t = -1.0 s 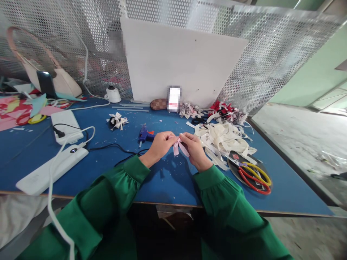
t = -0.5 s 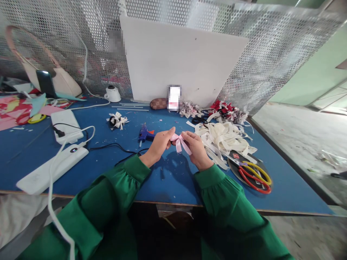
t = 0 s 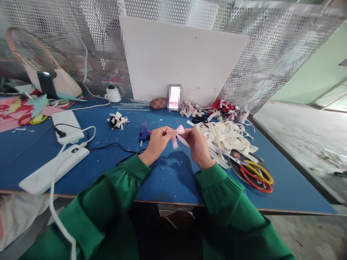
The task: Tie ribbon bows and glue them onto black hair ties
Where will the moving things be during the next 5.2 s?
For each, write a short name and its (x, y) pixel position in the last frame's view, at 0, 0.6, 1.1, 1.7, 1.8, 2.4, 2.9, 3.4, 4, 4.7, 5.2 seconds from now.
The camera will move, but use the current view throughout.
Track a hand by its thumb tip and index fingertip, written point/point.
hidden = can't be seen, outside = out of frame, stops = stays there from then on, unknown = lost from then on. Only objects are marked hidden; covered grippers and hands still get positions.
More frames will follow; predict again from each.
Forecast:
pink ribbon bow on black hair tie: (178, 134) (179, 136) (115, 107) (117, 113) (117, 113) (102, 115) stops
white printed ribbon strip: hidden hidden hidden hidden hidden hidden (200, 127) (226, 137) (190, 134) (176, 134) (183, 126)
left hand: (178, 130)/(174, 138) (178, 132)/(174, 139) (110, 110)/(113, 106) (126, 124)/(120, 119) (126, 123)/(121, 118) (135, 112)/(130, 113) (189, 154)/(183, 159) (194, 159)/(184, 162) (187, 146)/(187, 137) (179, 128)/(180, 131) (161, 117)/(162, 120)
right hand: (194, 124)/(182, 133) (185, 129)/(184, 136) (183, 130)/(182, 138) (182, 131)/(181, 140) (181, 131)/(181, 139) (181, 131)/(181, 139) (198, 125)/(196, 129) (230, 137)/(226, 136) (196, 128)/(192, 131) (180, 137)/(181, 144) (214, 122)/(213, 124)

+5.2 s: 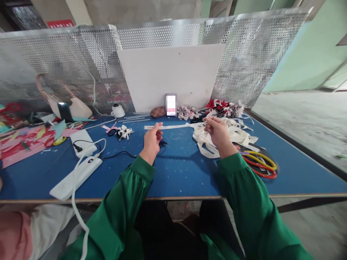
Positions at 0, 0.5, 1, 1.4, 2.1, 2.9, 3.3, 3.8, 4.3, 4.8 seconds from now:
white printed ribbon strip: (179, 126) (178, 126) (180, 122) (182, 127) (183, 139) (171, 128) (173, 135) (185, 139) (190, 138) (188, 139)
left hand: (159, 121)/(161, 124) (161, 123)/(161, 123) (159, 123)/(159, 121) (155, 119)/(171, 122) (186, 140)/(188, 138) (168, 125)/(165, 114) (175, 130)/(172, 119) (182, 138)/(181, 128) (187, 146)/(191, 135) (189, 143)/(193, 140)
right hand: (206, 119)/(205, 120) (220, 111)/(216, 114) (212, 117)/(218, 124) (203, 121)/(207, 115) (188, 131)/(181, 131) (180, 137)/(179, 133) (178, 142)/(177, 140) (185, 138)/(179, 132) (188, 131)/(184, 133) (187, 132)/(183, 133)

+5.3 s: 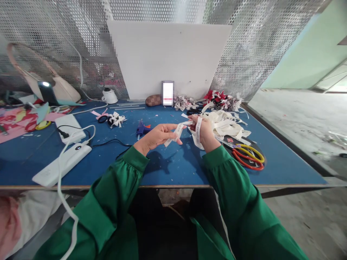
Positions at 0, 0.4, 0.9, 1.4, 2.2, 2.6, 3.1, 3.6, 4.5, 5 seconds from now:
white printed ribbon strip: (182, 129) (172, 116) (175, 127) (177, 128) (168, 118) (169, 119) (173, 120) (174, 124) (174, 136) (171, 132)
left hand: (180, 135)/(186, 126) (169, 122)/(175, 112) (177, 129)/(183, 120) (178, 129)/(183, 120) (170, 117)/(167, 106) (172, 121)/(170, 110) (175, 123)/(174, 114) (176, 125)/(175, 114) (179, 133)/(185, 126) (175, 129)/(179, 121)
right hand: (190, 114)/(189, 118) (192, 117)/(194, 119) (178, 124)/(176, 116) (180, 121)/(180, 124) (172, 128)/(173, 132) (173, 126)/(172, 130) (178, 121)/(178, 129) (179, 124)/(175, 120) (178, 127)/(176, 130) (172, 130)/(169, 129)

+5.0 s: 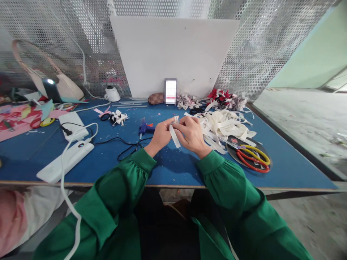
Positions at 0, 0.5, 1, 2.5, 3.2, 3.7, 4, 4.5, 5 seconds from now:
white printed ribbon strip: (174, 131) (174, 130) (174, 129) (176, 122) (177, 122) (178, 123) (178, 122) (177, 122) (176, 125)
right hand: (175, 129)/(171, 128) (172, 132)/(176, 131) (176, 129)/(175, 131) (178, 125)/(176, 124) (183, 121)/(182, 124) (184, 124)/(185, 127) (184, 121)/(187, 126) (178, 125)/(177, 128) (171, 133)/(174, 130)

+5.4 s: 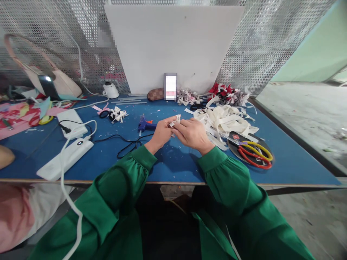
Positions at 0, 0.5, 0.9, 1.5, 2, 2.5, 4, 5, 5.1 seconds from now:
white printed ribbon strip: (176, 121) (180, 121) (177, 120) (178, 119) (180, 122) (180, 121) (180, 127) stops
left hand: (179, 129)/(185, 120) (184, 124)/(184, 113) (182, 122)/(182, 110) (181, 123)/(181, 112) (184, 127)/(186, 121) (184, 126)/(184, 117) (182, 122)/(183, 126) (178, 120)/(181, 125) (178, 121)/(180, 125)
right hand: (172, 131)/(174, 129) (178, 124)/(176, 121) (178, 123)/(180, 128) (188, 111)/(191, 122) (184, 117)/(186, 128) (188, 112)/(191, 124) (183, 116)/(185, 123) (185, 114)/(187, 122) (186, 112)/(187, 121)

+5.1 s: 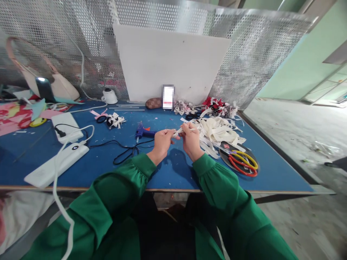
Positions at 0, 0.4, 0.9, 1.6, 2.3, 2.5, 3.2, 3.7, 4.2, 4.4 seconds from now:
white printed ribbon strip: (177, 133) (177, 133) (178, 134) (172, 126) (171, 127) (172, 127) (171, 129) (172, 132) stops
left hand: (175, 130)/(177, 133) (176, 129)/(177, 134) (178, 129)/(176, 136) (172, 127)/(170, 129) (171, 128)/(169, 130) (171, 128)/(169, 131) (168, 120)/(174, 127) (165, 121)/(178, 129) (170, 124)/(179, 132) (168, 122)/(178, 130)
right hand: (183, 122)/(184, 130) (183, 122)/(183, 130) (184, 121)/(184, 130) (175, 130)/(176, 131) (177, 130)/(179, 134) (178, 129)/(180, 131) (187, 122)/(188, 122) (177, 129)/(178, 134) (175, 134)/(175, 135) (177, 132)/(177, 134)

